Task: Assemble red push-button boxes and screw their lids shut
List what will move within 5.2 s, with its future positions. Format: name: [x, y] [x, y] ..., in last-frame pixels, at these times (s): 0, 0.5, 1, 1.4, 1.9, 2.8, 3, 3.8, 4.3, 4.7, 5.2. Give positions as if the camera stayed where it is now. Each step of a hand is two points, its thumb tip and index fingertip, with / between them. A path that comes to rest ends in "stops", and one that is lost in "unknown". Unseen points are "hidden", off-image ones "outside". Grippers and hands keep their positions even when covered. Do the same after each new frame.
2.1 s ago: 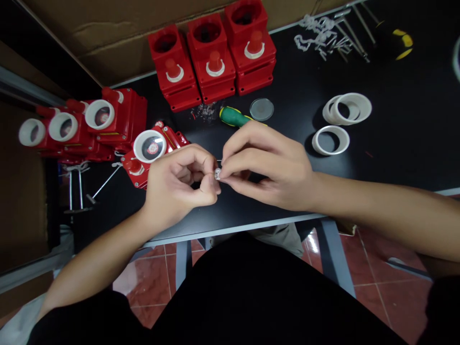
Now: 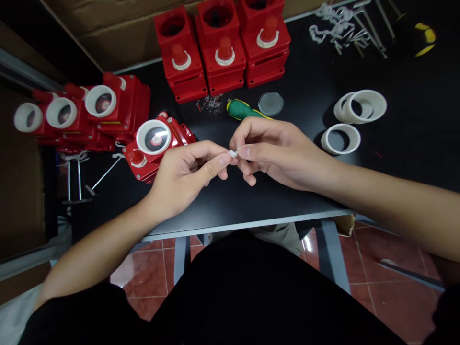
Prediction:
assembled red push-button box: [155, 149] [155, 149] [155, 149] [155, 149] [155, 149] [155, 149] [155, 149] [155, 149] [175, 148] [172, 152] [170, 194]
small metal T-hammer on white cord: [233, 154] [234, 152] [233, 147] [235, 148] [240, 160] [232, 154] [232, 154] [232, 156] [225, 157] [325, 96] [238, 173]
left hand: [247, 158]/[233, 171] [242, 157]/[229, 174] [229, 154]/[228, 175] [223, 157]/[226, 176] [228, 166]/[226, 183] [224, 162]/[221, 183] [223, 162]/[220, 184] [138, 127]/[174, 131] [180, 171]/[173, 119] [164, 175]/[165, 135] [125, 194]/[165, 164]
right hand: [228, 157]/[240, 155] [232, 167]/[236, 152] [233, 158]/[249, 146] [235, 162]/[232, 137] [236, 164]/[237, 164] [242, 151]/[245, 155] [241, 152]/[246, 153] [274, 90]/[263, 112] [248, 162]/[252, 164] [326, 125]/[336, 123] [260, 179]/[262, 181]

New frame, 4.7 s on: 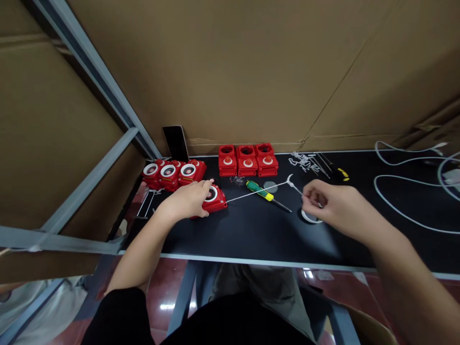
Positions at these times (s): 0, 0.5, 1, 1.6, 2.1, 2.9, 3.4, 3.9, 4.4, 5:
assembled red push-button box: [213, 198] [209, 222] [209, 219] [208, 187] [209, 177] [210, 173] stops
small metal T-hammer on white cord: [295, 188] [252, 220] [236, 223] [236, 223] [236, 223] [230, 229] [205, 221] [187, 206] [189, 201] [191, 195]
black square button with red label: [212, 180] [212, 180] [210, 183] hidden hidden [252, 210] [253, 209] [253, 208] [256, 207] [257, 204]
left hand: [203, 212]/[212, 188] [185, 214]/[211, 203] [217, 239]/[208, 216] [203, 203]/[205, 184] [206, 187]/[204, 176] [227, 225]/[223, 221] [235, 244]/[239, 236] [188, 225]/[189, 225] [210, 204]/[213, 203] [225, 171]/[231, 146]
right hand: [301, 201]/[306, 201] [267, 228]/[269, 231] [210, 192]/[205, 179] [252, 211]/[249, 200] [253, 212]/[249, 200] [257, 207]/[256, 207] [257, 208]/[256, 208] [258, 208]/[256, 209] [262, 201]/[257, 205] [288, 180]/[278, 185]

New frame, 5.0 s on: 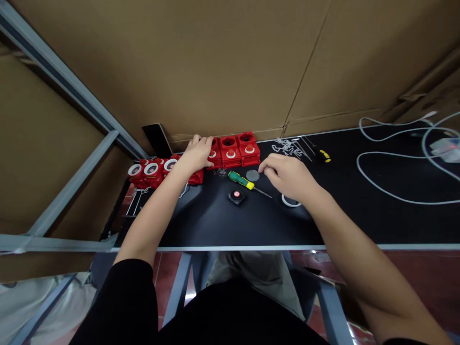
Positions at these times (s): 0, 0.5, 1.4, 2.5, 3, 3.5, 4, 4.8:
red box lid with round opening: [213, 150] [211, 154] [214, 199] [222, 204] [222, 205] [221, 204] [222, 204] [221, 200]
white plastic ring: [301, 182] [301, 182] [292, 162] [217, 191] [214, 191] [216, 192] stops
left hand: [210, 165]/[213, 140] [215, 168]/[218, 144] [217, 202]/[217, 184] [220, 203]/[216, 189] [220, 206]/[217, 191] [219, 203]/[216, 190] [218, 203]/[216, 190] [221, 204]/[212, 189]
right hand: [266, 168]/[258, 173] [299, 153]/[289, 156] [284, 169]/[295, 158] [216, 206]/[215, 185] [222, 201]/[217, 190] [224, 201]/[220, 189] [223, 200]/[220, 189] [221, 204]/[221, 186]

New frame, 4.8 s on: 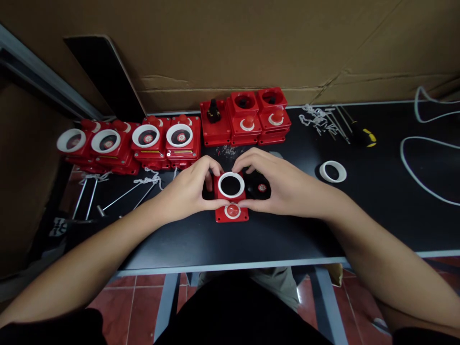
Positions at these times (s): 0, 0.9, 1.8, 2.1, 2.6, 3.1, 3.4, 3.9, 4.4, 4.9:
right hand: [235, 208]/[234, 179] [237, 200]/[231, 177] [226, 207]/[226, 168] [240, 201]/[218, 175] [231, 208]/[222, 172] [233, 203]/[223, 169] [229, 206]/[224, 169] [227, 211]/[223, 168] [233, 206]/[223, 173] [238, 203]/[219, 173]

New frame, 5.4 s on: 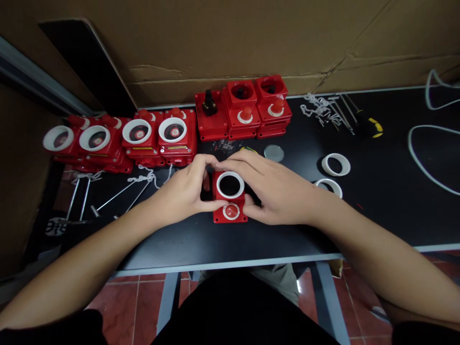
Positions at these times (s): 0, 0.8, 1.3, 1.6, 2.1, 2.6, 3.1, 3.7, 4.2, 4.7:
left hand: [227, 204]/[217, 169] [224, 205]/[218, 166] [227, 206]/[218, 166] [226, 205]/[218, 165] [223, 206]/[218, 164] [226, 206]/[220, 162] [229, 204]/[209, 185] [231, 204]/[211, 183] stops
right hand: [237, 198]/[214, 171] [236, 195]/[216, 171] [239, 194]/[214, 179] [234, 196]/[214, 179] [239, 195]/[216, 170] [237, 191]/[216, 170] [230, 214]/[238, 177] [232, 205]/[241, 179] [233, 202]/[240, 179] [233, 200]/[240, 180]

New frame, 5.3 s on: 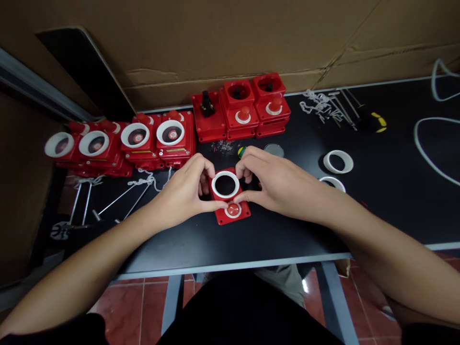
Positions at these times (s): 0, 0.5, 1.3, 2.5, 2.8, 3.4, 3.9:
red box lid with round opening: [229, 197] [229, 197] [215, 199] [180, 204] [180, 202] hidden hidden
white plastic ring: [225, 184] [224, 184] [213, 185] hidden hidden hidden hidden
red box base with black switch: [208, 115] [208, 115] [208, 115] [201, 126] [204, 142] [225, 222] [229, 212]
left hand: [233, 203]/[211, 182] [230, 203]/[210, 182] [215, 194]/[217, 177] [189, 183]/[189, 180] [180, 166]/[183, 168] [219, 242]/[229, 182] [216, 233]/[222, 166]
right hand: [234, 198]/[241, 182] [234, 198]/[239, 181] [268, 139]/[259, 142] [220, 148]/[216, 149] [220, 154]/[213, 157] [242, 243]/[231, 240] [262, 187]/[261, 181]

